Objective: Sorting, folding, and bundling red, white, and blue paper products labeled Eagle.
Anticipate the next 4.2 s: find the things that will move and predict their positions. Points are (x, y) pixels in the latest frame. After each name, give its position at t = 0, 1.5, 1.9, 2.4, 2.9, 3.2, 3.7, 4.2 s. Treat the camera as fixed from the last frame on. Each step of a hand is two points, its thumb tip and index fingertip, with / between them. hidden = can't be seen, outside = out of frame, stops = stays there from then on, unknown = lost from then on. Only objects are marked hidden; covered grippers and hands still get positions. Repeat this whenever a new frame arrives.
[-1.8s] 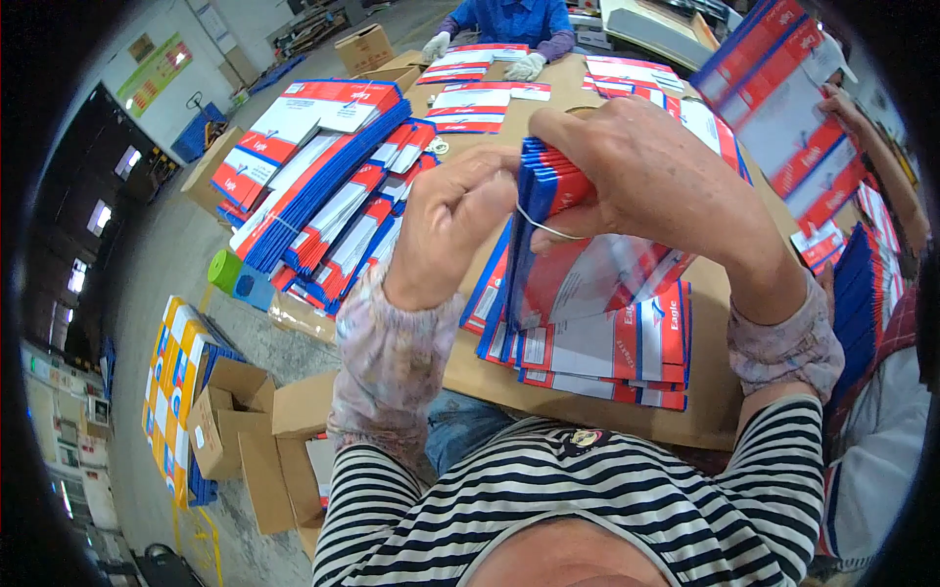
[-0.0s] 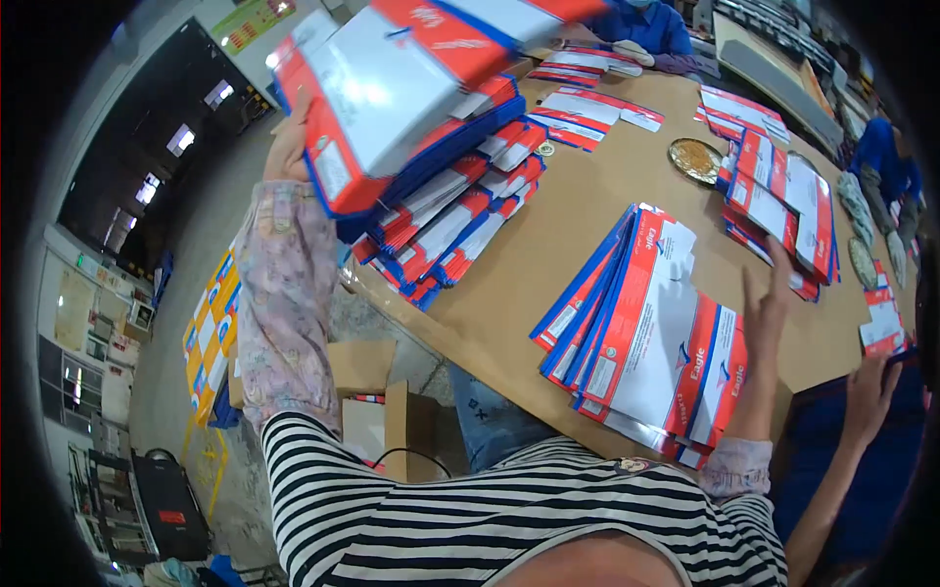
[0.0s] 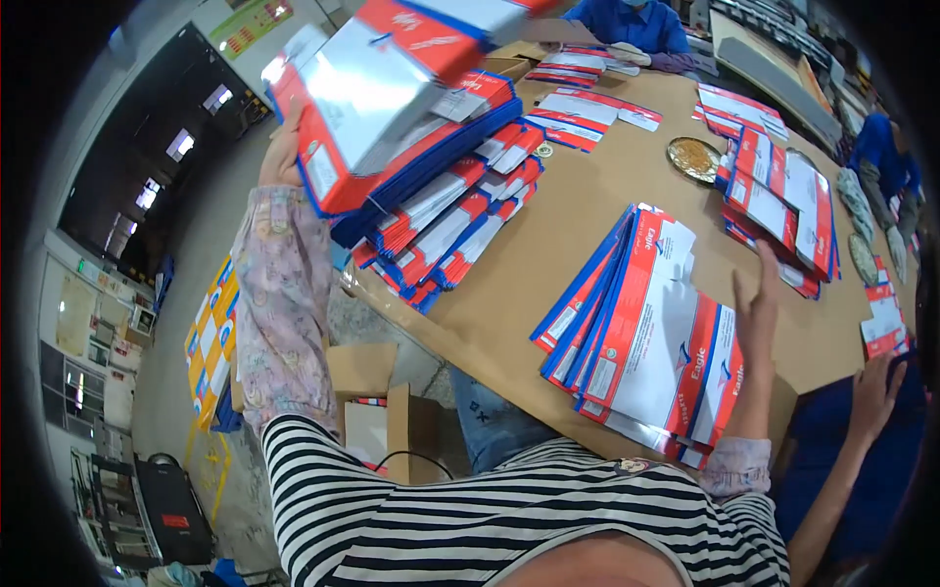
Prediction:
bundle of flat Eagle cartons: (389, 91) (391, 132) (389, 134) (410, 128) stops
bundle of flat Eagle cartons: (649, 338) (649, 338) (649, 338) (649, 338) (652, 345) (657, 362) (703, 293) (688, 269)
left hand: (318, 84)/(361, 85) (313, 153)/(326, 156) (313, 155)/(325, 160) (433, 208)/(428, 179) (610, 291)/(574, 254) (631, 319)/(613, 325) (652, 321)/(644, 278) (657, 322)/(618, 227)
right hand: (747, 272)/(768, 244) (710, 315)/(720, 299) (708, 317)/(718, 303) (706, 304)/(716, 299) (685, 297)/(701, 302) (689, 299)/(700, 312) (726, 271)/(798, 207) (667, 327)/(707, 259)

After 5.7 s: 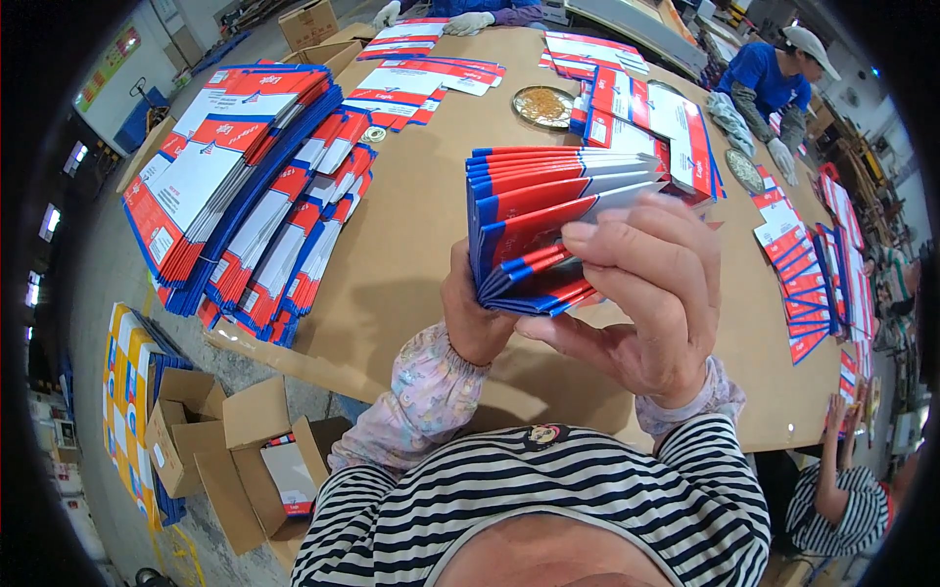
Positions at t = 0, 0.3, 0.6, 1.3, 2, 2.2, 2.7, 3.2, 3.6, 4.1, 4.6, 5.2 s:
bundle of flat Eagle cartons: (551, 227) (542, 228) (538, 231) (538, 239) (543, 226) (540, 226) (544, 224) (544, 224) (538, 227) (531, 228) (530, 234) (531, 238)
left hand: (549, 294)/(499, 235) (546, 287)/(496, 234) (544, 286)/(497, 239) (536, 279)/(495, 238) (528, 263)/(493, 228) (536, 269)/(493, 228) (526, 269)/(491, 234) (549, 287)/(495, 232) (535, 273)/(493, 235) (534, 277)/(495, 240) (524, 269)/(493, 236) (508, 263)/(496, 238)
right hand: (533, 323)/(597, 266) (505, 319)/(558, 191) (501, 319)/(552, 198) (504, 312)/(567, 236) (508, 294)/(580, 231) (506, 288)/(582, 247) (512, 294)/(591, 263) (520, 296)/(590, 267) (513, 290)/(541, 186) (507, 280)/(549, 216) (505, 281)/(547, 224) (504, 274)/(523, 192)

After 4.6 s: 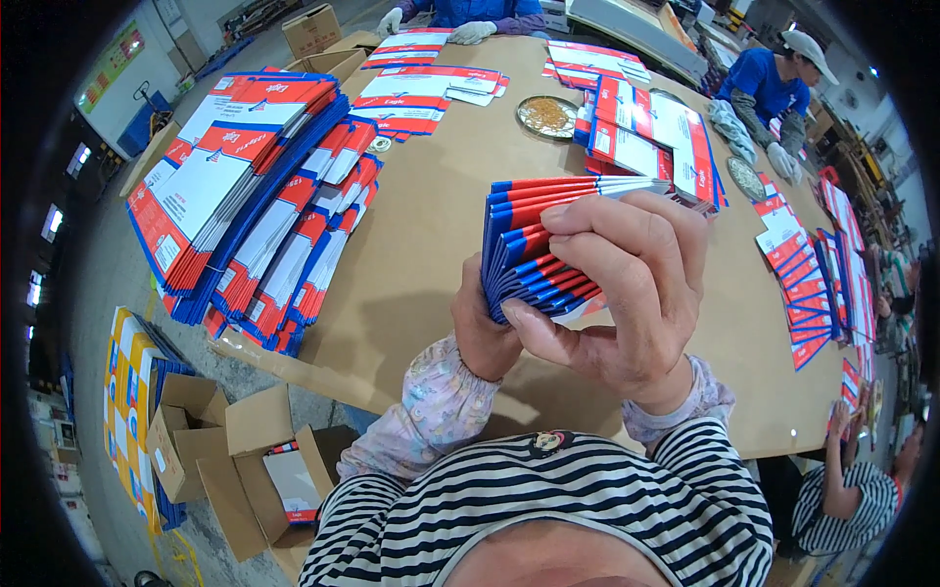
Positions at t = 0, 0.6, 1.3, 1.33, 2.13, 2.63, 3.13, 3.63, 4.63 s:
bundle of flat Eagle cartons: (540, 247) (541, 251) (571, 272) (570, 271) (561, 251) (523, 306) (493, 302) (481, 313) (486, 302)
thin stack of flat Eagle cartons: hidden hidden hidden hidden hidden (726, 326) (690, 311) stops
left hand: (533, 281)/(502, 247) (518, 275)/(505, 249) (552, 295)/(511, 248) (552, 293)/(511, 246) (536, 274)/(517, 245) (453, 262)/(458, 258) (434, 257)/(434, 254) (448, 260)/(439, 262) (450, 258)/(442, 259)
right hand: (519, 295)/(564, 240) (519, 288)/(540, 208) (512, 236)/(578, 188) (503, 209)/(583, 184) unknown

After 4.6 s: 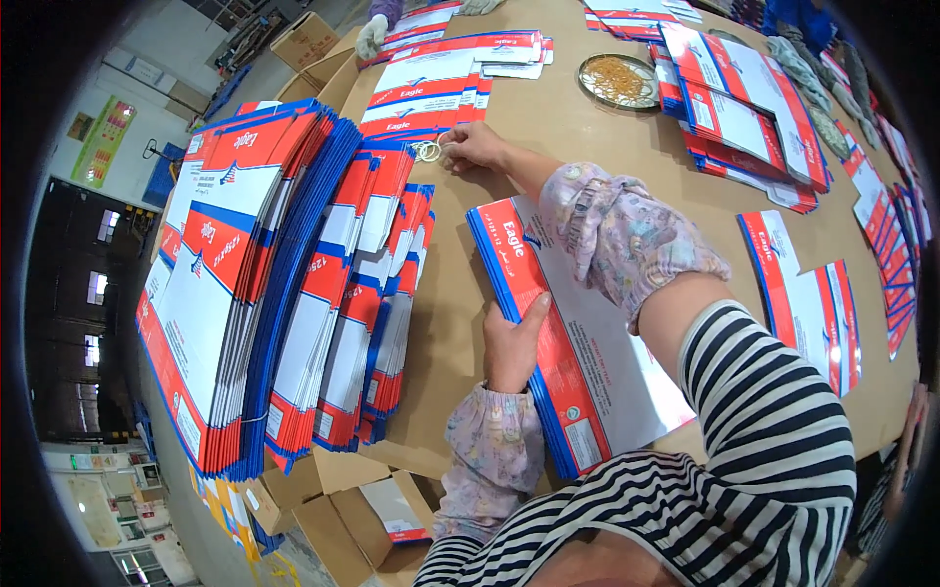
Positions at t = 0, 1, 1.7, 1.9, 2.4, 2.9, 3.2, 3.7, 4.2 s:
bundle of flat Eagle cartons: (595, 345) (595, 330) (583, 329) (600, 324) (602, 333) (592, 330) (595, 331) (659, 291) (630, 203)
white rubber band: (442, 139) hidden hidden hidden hidden (614, 174) (626, 171) (813, 147) (785, 132)
left hand: (544, 297)/(532, 293) (521, 291)/(516, 278) (510, 291)/(507, 280) (538, 286)/(534, 280) (538, 290)/(527, 283) (532, 289)/(523, 281) (537, 285)/(524, 278) (598, 308)/(539, 240) (593, 250)/(540, 210)
right hand: (439, 148)/(439, 150) (603, 187)/(610, 192) (582, 194)/(592, 200) (618, 189)/(621, 186) (632, 180)/(631, 147) (608, 180)/(603, 152) (619, 181)/(613, 154) (806, 139)/(797, 108) (790, 121)/(769, 93)

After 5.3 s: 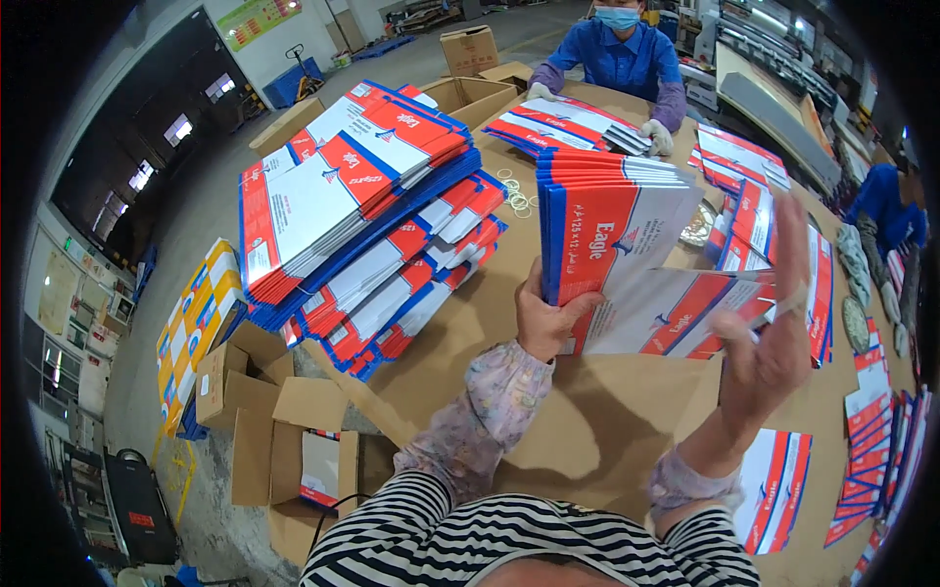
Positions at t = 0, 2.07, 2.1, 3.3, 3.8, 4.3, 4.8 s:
bundle of flat Eagle cartons: (639, 279) (629, 307) (634, 310) (633, 295) (658, 308) (679, 314) (646, 298)
white rubber band: (790, 305) hidden hidden (601, 255) (637, 322) (666, 300) (596, 249)
left hand: (603, 298)/(575, 261) (547, 189)/(550, 181) (552, 189)/(553, 176) (593, 333)/(579, 304) (610, 368)/(592, 308) (633, 294)/(598, 233) (589, 325)/(579, 309)
right hand: (711, 294)/(785, 212) (544, 232)/(570, 177) (556, 234)/(577, 176) (687, 277)/(725, 229) (685, 313)/(729, 261) (710, 295)/(766, 256) (807, 296)/(798, 273)

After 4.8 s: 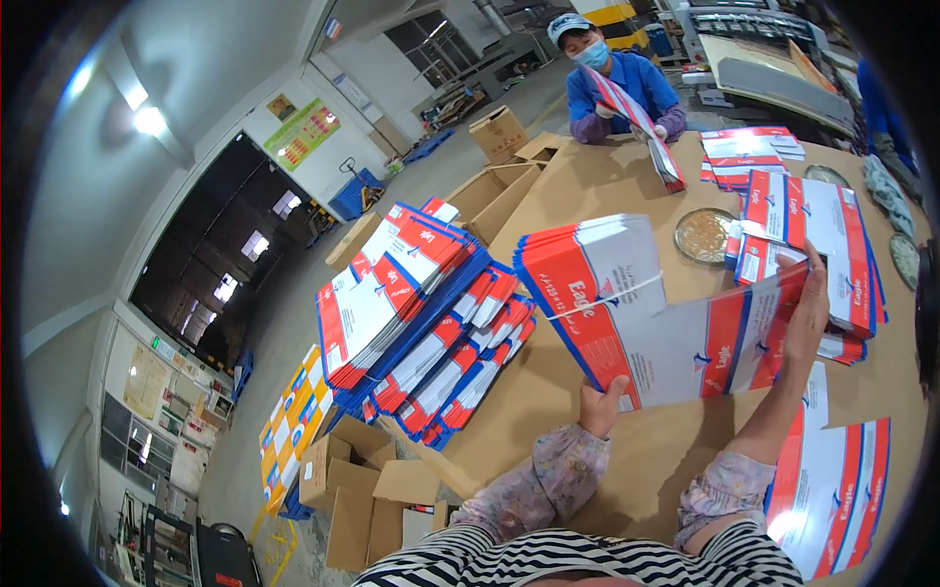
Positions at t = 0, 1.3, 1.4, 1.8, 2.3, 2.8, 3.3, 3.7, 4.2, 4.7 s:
bundle of flat Eagle cartons: (661, 330) (653, 334) (650, 333) (629, 304) (597, 299) (613, 284) (609, 309) (621, 323) (621, 314) (650, 313)
white rubber band: (602, 299) (619, 321) (620, 316) (549, 187) (555, 293) (538, 237) (551, 273) (560, 294) (562, 283) (611, 284)
left hand: (621, 370)/(613, 358) (632, 398)/(615, 379) (631, 396)/(616, 376) (570, 388)/(564, 365) (581, 375)/(559, 347) (594, 355)/(584, 348) (595, 363)/(580, 351) (604, 368)/(584, 348) (610, 374)/(598, 352) (628, 378)/(614, 361)
right hand: (818, 263)/(810, 242) (804, 263)/(795, 247) (806, 260)/(798, 246) (823, 298)/(831, 266) (769, 282)/(756, 284) (746, 281)/(732, 279) (763, 323)/(742, 325) (773, 316)/(749, 315) (770, 314)/(746, 312) (782, 314)/(766, 309)

